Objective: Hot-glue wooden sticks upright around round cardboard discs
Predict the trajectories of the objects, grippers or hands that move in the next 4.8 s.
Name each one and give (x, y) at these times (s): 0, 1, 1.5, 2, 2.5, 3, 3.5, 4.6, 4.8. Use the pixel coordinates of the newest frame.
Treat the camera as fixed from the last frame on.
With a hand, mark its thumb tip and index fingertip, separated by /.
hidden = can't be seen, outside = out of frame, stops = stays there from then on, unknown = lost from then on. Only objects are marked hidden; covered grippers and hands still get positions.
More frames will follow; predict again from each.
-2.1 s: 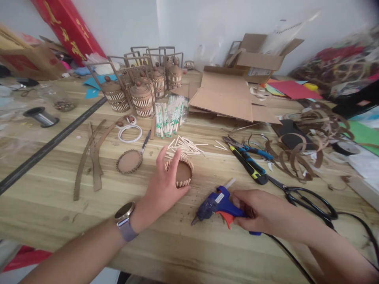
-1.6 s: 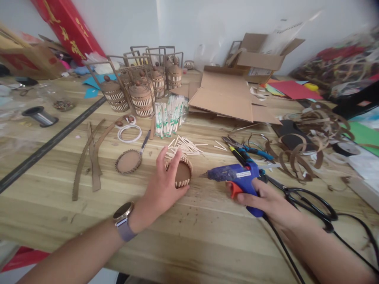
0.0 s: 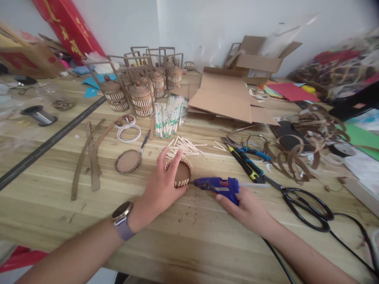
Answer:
blue hot glue gun: (225, 188) (228, 188) (223, 208) stops
short wooden stick: hidden hidden hidden (198, 150) (194, 181) (191, 181) (190, 182) hidden hidden
right hand: (216, 192)/(213, 197) (218, 194)/(225, 209) (218, 172)/(224, 179) (201, 150)/(199, 153) (196, 180)/(194, 182) (193, 182)/(190, 185) (193, 181)/(190, 184) (228, 212)/(238, 211) (229, 217)/(234, 213)

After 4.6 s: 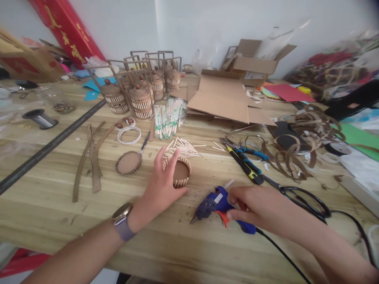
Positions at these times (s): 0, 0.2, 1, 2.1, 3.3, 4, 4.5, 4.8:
blue hot glue gun: (221, 205) (221, 206) (234, 183) (222, 189) (227, 198) (224, 201) stops
short wooden stick: (200, 146) (200, 146) (200, 146) (200, 146) (200, 146) (196, 145) (195, 177) (191, 181)
right hand: (227, 211)/(237, 210) (229, 217)/(233, 212) (223, 190)/(224, 196) (211, 194)/(206, 188) (220, 192)/(238, 214) (198, 146)/(195, 144) (200, 177)/(197, 177) (194, 180)/(192, 182)

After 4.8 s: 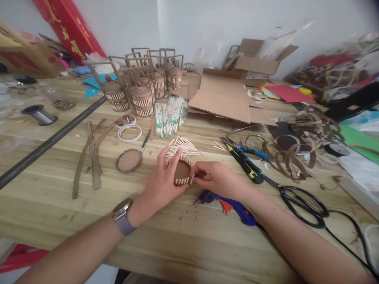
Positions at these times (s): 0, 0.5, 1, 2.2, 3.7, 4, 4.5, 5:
blue hot glue gun: (225, 200) (225, 200) (225, 200) (226, 195) (225, 186) (225, 186) (225, 186) (231, 191)
right hand: (195, 179)/(192, 180) (194, 179)/(190, 180) (192, 180)/(190, 182) (235, 207)/(238, 203) (213, 192)/(208, 191) (213, 192)/(207, 188) (213, 192)/(208, 191) (223, 196)/(229, 211)

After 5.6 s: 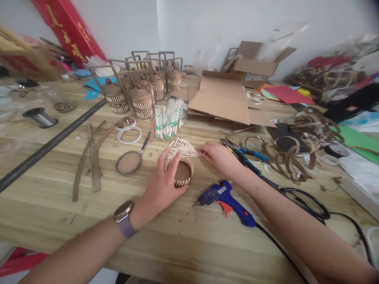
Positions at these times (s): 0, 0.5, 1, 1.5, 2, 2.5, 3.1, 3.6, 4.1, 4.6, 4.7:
blue hot glue gun: (225, 196) (225, 196) (225, 196) (225, 196) (225, 196) (225, 196) (225, 196) (225, 196) (225, 196) (238, 175) (233, 175)
short wooden stick: hidden (197, 148) (201, 172) (191, 180) (190, 180) (189, 180) (189, 180) hidden hidden hidden hidden
right hand: (200, 153)/(199, 155) (202, 147)/(200, 150) (205, 166)/(199, 171) (191, 177)/(190, 180) (188, 179)/(188, 180) (188, 176)/(188, 178) (189, 177)/(187, 179) (192, 179)/(185, 167) (232, 212)/(236, 204) (231, 198)/(232, 193) (230, 198)/(224, 190)

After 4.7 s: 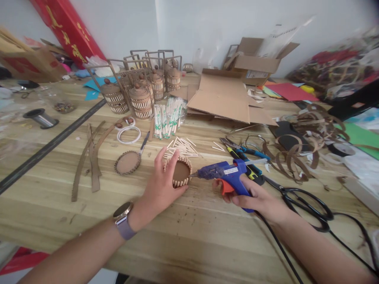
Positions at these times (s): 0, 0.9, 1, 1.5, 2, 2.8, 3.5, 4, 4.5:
blue hot glue gun: (232, 175) (226, 189) (226, 190) (224, 189) (224, 190) (225, 188) (226, 199) stops
short wooden stick: (217, 148) (217, 148) (217, 148) (217, 148) (217, 148) (217, 148) (217, 148) (213, 149) (191, 184)
right hand: (229, 198)/(223, 190) (214, 197)/(212, 197) (214, 197)/(208, 194) (213, 197)/(206, 195) (213, 196)/(204, 192) (213, 194)/(206, 192) (228, 159)/(229, 164) (218, 148)/(213, 147) (195, 179)/(191, 184)

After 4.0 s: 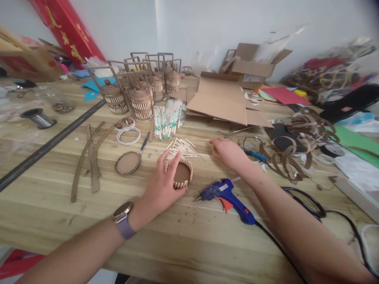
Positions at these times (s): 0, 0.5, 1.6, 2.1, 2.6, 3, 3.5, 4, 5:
blue hot glue gun: (226, 194) (226, 194) (226, 194) (226, 194) (226, 194) (226, 194) (240, 178) (246, 182) (228, 191)
short wooden stick: (213, 150) (192, 184) (189, 182) (189, 182) (190, 182) hidden hidden hidden hidden
right hand: (217, 149)/(212, 148) (195, 179)/(191, 183) (189, 178)/(191, 182) (189, 177)/(193, 184) (188, 179)/(191, 183) (226, 192)/(239, 198) (238, 191)/(240, 185) (228, 195)/(226, 196) (215, 198)/(209, 191)

